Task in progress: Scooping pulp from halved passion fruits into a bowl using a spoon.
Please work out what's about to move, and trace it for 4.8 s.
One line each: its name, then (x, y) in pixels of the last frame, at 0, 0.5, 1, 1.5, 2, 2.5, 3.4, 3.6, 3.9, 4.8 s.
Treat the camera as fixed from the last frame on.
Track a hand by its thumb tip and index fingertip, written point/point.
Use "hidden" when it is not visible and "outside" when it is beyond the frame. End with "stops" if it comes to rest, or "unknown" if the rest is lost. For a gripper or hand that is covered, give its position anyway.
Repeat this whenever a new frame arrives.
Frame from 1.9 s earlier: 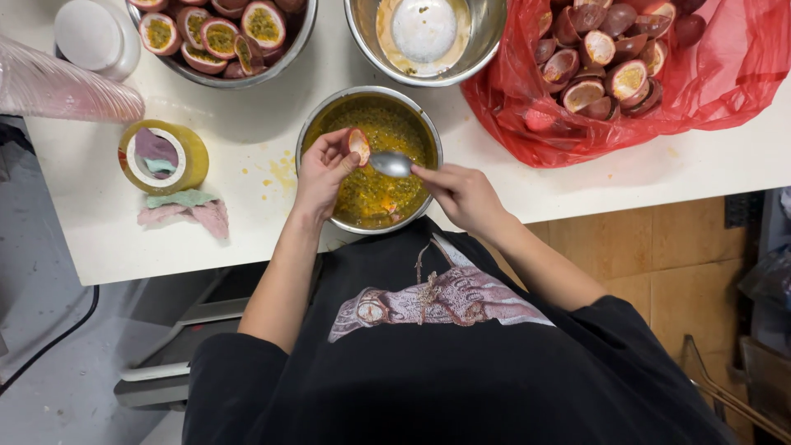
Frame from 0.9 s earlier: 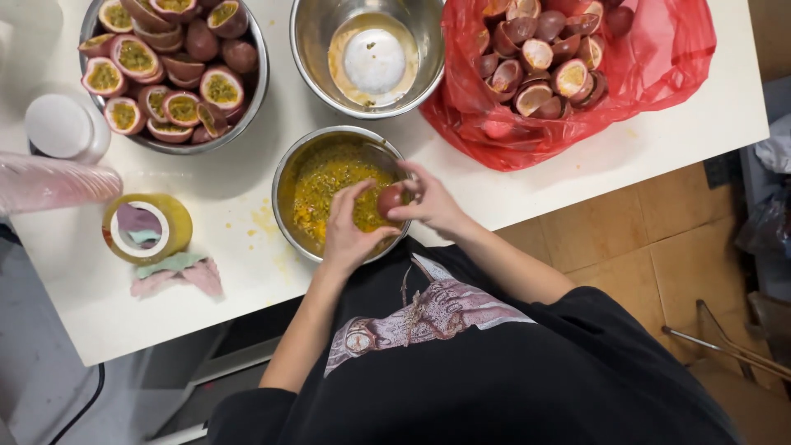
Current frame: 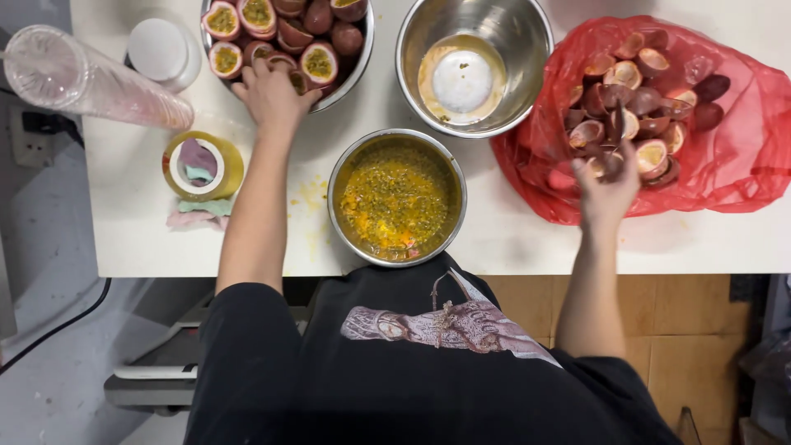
metal spoon: (618, 129) (468, 168) (419, 193) (410, 180) (410, 185) (423, 194) (414, 200) (416, 192) (422, 199) (406, 206)
passion fruit half: (294, 80) (365, 149) (379, 171) (387, 169) (394, 171) (390, 176) (392, 178) (396, 178) (393, 180) (383, 177)
left hand: (318, 95)/(286, 67) (373, 130)/(361, 129) (361, 149)/(389, 157) (374, 144)/(403, 156) (393, 157)/(406, 159) (385, 158)/(398, 152) (389, 162)/(402, 155) (398, 168)/(412, 163) (389, 165)/(404, 159) (374, 157)/(390, 156)
right hand: (574, 163)/(620, 135) (475, 207)/(480, 174) (444, 215)/(431, 192) (432, 205)/(415, 183) (431, 210)/(415, 188) (442, 215)/(425, 194) (433, 218)/(420, 201) (434, 212)/(421, 191) (438, 216)/(424, 198) (430, 226)/(413, 208)

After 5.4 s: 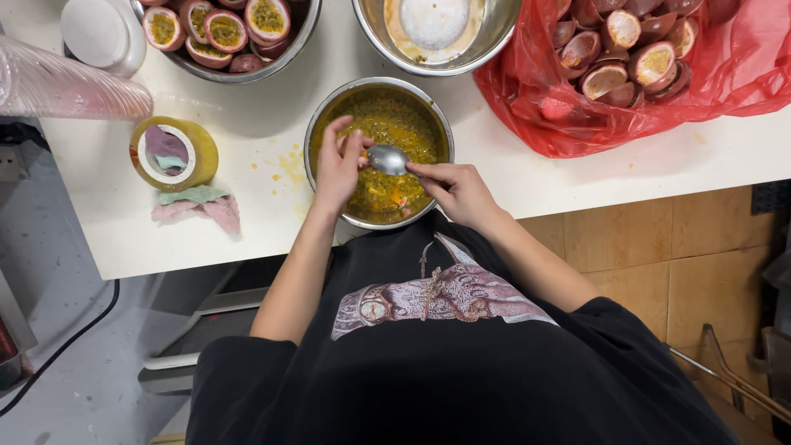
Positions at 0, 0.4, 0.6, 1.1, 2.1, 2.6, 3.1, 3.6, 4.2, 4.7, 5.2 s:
metal spoon: (402, 164) (401, 170) (387, 176) (382, 169) (393, 163) (395, 183) (362, 183) (356, 179) (357, 180) (354, 181) (344, 182)
passion fruit half: (360, 153) (351, 149) (344, 151) (347, 147) (349, 150) (331, 166) (312, 170) (303, 172) stops
left hand: (360, 137)/(356, 120) (358, 135)/(348, 118) (355, 136)/(343, 117) (340, 146)/(337, 140) (361, 155)/(352, 143) (354, 179)/(341, 152) (329, 175)/(308, 166) (312, 164)/(301, 164) (307, 160)/(299, 162) stops
right hand: (423, 182)/(408, 165) (423, 186)/(407, 174) (411, 192)/(393, 177) (406, 187)/(387, 173) (411, 179)/(397, 164) (417, 197)/(400, 181) (383, 198)/(366, 185) (379, 195)/(361, 181) (380, 195)/(360, 181) (374, 196)/(356, 183) (369, 198)/(349, 184)

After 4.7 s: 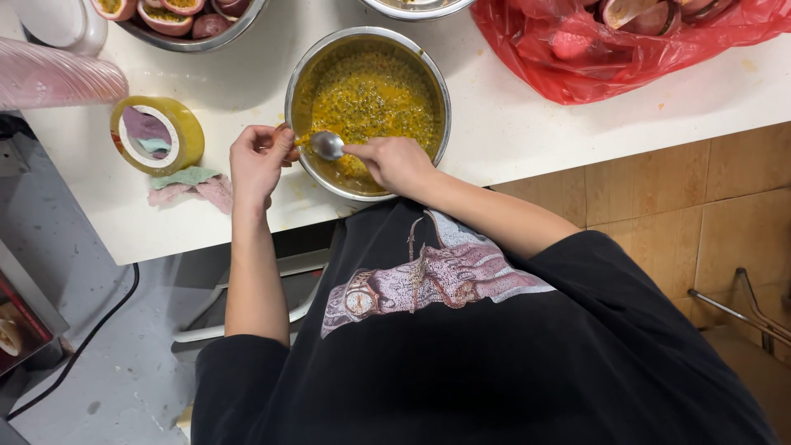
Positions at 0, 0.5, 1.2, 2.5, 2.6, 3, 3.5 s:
metal spoon: (340, 148) (329, 151) (329, 150) (341, 148) (344, 149) (391, 140) (438, 153)
passion fruit half: (285, 143) (285, 145) (285, 151) (284, 152) (281, 150) (311, 119) outside
left hand: (290, 131)/(281, 134) (288, 128)/(282, 134) (280, 122)/(278, 141) (276, 124)/(278, 146) (272, 124)/(277, 144) (319, 141)/(302, 103) (607, 14)/outside
right hand: (364, 162)/(343, 150) (359, 166)/(335, 152) (358, 164)/(334, 151) (365, 159)/(345, 148) (368, 158)/(349, 149) (414, 156)/(396, 144) (444, 165)/(429, 151)

